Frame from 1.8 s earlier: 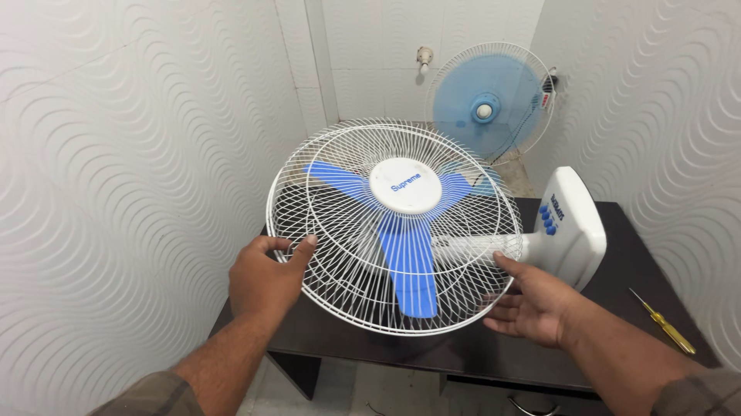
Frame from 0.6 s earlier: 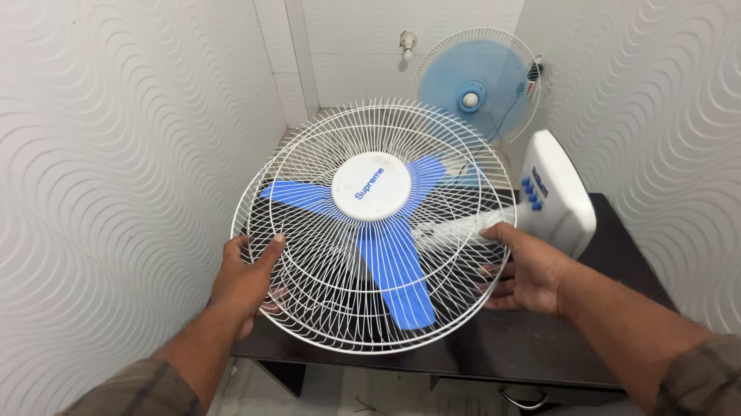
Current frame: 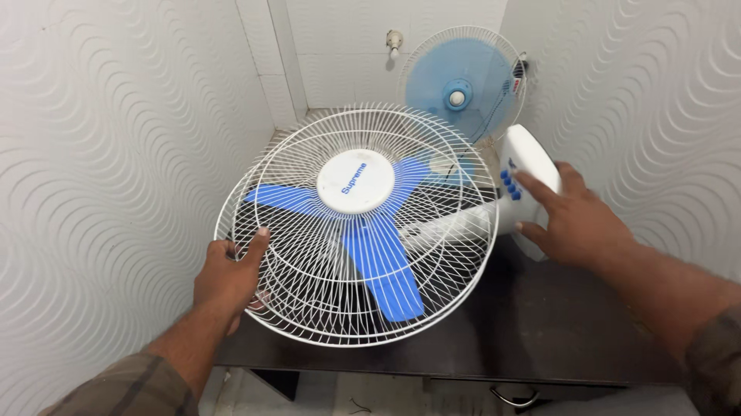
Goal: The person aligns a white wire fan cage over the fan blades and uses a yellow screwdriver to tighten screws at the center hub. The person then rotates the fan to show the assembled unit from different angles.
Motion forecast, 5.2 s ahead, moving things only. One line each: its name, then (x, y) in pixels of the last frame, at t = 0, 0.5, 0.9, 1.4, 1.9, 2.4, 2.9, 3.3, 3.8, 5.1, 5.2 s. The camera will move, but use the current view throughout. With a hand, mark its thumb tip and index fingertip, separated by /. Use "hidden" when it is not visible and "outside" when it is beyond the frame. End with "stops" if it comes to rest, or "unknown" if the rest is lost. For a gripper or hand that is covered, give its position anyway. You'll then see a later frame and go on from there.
white wire front fan cage: (357, 210) (359, 211) (356, 210) (363, 211) (367, 213) (372, 211) (372, 208) (374, 210) (370, 210) stops
left hand: (265, 233)/(238, 252) (265, 231)/(242, 247) (260, 233)/(240, 248) (266, 226)/(241, 243) (271, 223)/(238, 239) (273, 240)/(244, 224) (262, 255)/(242, 225) (267, 256)/(248, 228) (260, 256)/(241, 226) (257, 249)/(238, 218) (257, 250)/(238, 220)
right hand: (524, 220)/(524, 167) (552, 240)/(535, 195) (549, 242)/(533, 197) (553, 245)/(540, 198) (495, 239)/(497, 209) (490, 268)/(496, 228) (482, 259)/(495, 233) (483, 264)/(495, 234) (482, 262)/(492, 233) (490, 252)/(492, 227) (490, 252)/(492, 229)

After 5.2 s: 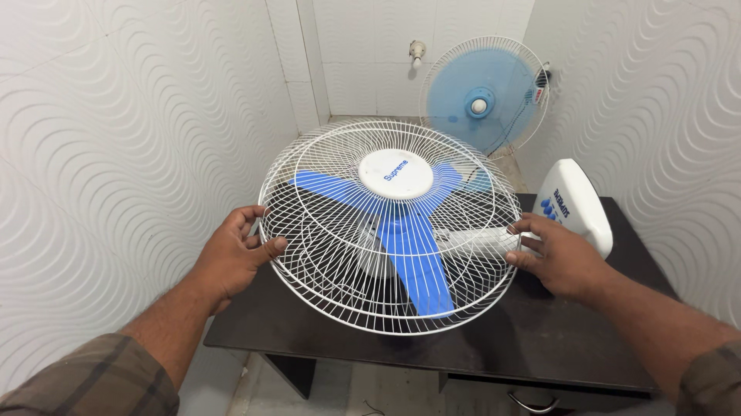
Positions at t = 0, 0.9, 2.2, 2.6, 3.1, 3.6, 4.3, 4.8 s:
left hand: (286, 241)/(267, 212) (285, 249)/(270, 217) (281, 247)/(260, 217) (281, 243)/(251, 209) (284, 238)/(247, 209) (272, 229)/(237, 217) (259, 258)/(230, 252) (253, 268)/(242, 266)
right hand: (510, 258)/(512, 236) (504, 264)/(512, 238) (505, 267)/(513, 235) (507, 265)/(517, 233) (507, 261)/(521, 230) (570, 226)/(582, 220) (656, 257)/(666, 265) (661, 304)/(673, 320)

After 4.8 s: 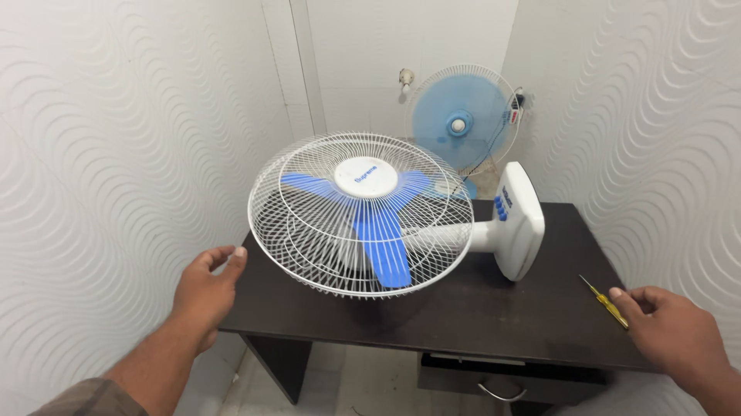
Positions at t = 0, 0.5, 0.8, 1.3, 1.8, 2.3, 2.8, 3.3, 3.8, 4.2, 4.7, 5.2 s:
left hand: (243, 251)/(235, 253) (231, 267)/(241, 259) (237, 252)/(234, 266) (237, 231)/(237, 240) (232, 200)/(241, 216) (245, 172)/(257, 181) (261, 153)/(275, 167) (285, 139)/(299, 157) (312, 134)/(324, 155) (315, 136)/(330, 158) (317, 141)/(323, 151) (313, 142)/(322, 153)
right hand: (614, 293)/(629, 310) (580, 302)/(599, 316) (549, 305)/(566, 304) (545, 282)/(565, 283) (547, 250)/(524, 271) (502, 251)/(495, 279) (500, 247)/(490, 276) (493, 243)/(488, 269) (481, 256)/(462, 277) (481, 256)/(454, 267) (471, 251)/(448, 263) (477, 255)/(452, 262)

